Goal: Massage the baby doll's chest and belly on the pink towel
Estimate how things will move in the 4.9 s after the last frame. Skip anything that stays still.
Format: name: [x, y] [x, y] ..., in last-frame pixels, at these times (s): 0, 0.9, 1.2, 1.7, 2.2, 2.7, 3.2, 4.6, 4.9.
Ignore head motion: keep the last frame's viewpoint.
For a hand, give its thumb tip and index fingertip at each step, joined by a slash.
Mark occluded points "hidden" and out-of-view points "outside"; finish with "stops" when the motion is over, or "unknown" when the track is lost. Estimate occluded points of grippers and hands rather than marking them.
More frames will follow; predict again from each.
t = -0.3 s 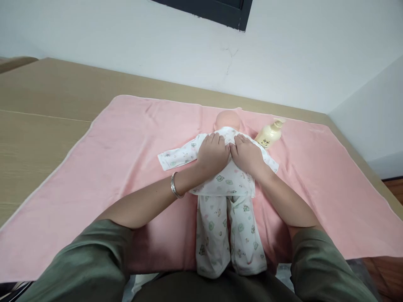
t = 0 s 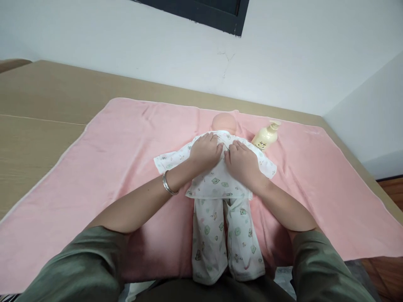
left hand: [221, 145]/[217, 139] [223, 148]/[218, 137] stops
right hand: [227, 150]/[231, 147] [227, 147]/[234, 141] [227, 146]/[233, 135] [228, 146]/[232, 137] [230, 149]/[232, 142] [231, 148]/[230, 143] [230, 145]/[231, 135] [232, 155]/[232, 152] [233, 149]/[232, 146]

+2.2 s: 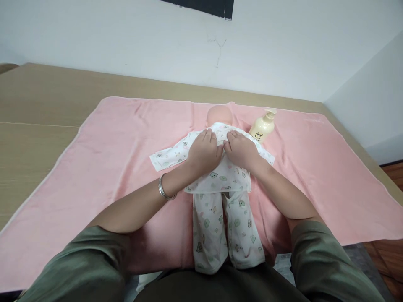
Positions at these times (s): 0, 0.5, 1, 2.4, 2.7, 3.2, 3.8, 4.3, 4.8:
left hand: [221, 144]/[213, 132] [220, 145]/[214, 132] [220, 147]/[215, 134] [219, 144]/[212, 130] [220, 144]/[212, 130] [220, 145]/[213, 130] [221, 144]/[212, 130] [220, 146]/[217, 136] [220, 150]/[220, 138]
right hand: [226, 142]/[228, 135] [227, 141]/[226, 136] [225, 138]/[226, 128] [228, 148]/[229, 146] [229, 142]/[228, 139] [228, 142]/[228, 136] [228, 143]/[231, 146] [229, 144]/[231, 149] [230, 140]/[229, 141]

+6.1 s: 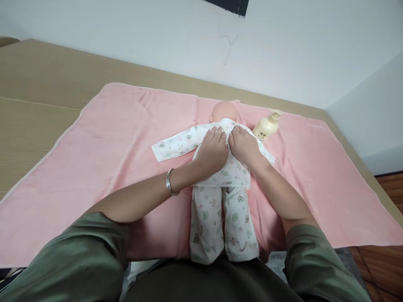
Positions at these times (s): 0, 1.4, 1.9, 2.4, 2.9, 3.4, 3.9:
left hand: [225, 144]/[224, 133] [223, 140]/[220, 129] [223, 138]/[220, 126] [223, 139]/[219, 129] [220, 136]/[218, 133] [221, 135]/[217, 127] [220, 135]/[218, 127]
right hand: [230, 135]/[231, 131] [230, 136]/[230, 129] [230, 141]/[230, 141] [228, 136]/[229, 128] [225, 136]/[229, 126] stops

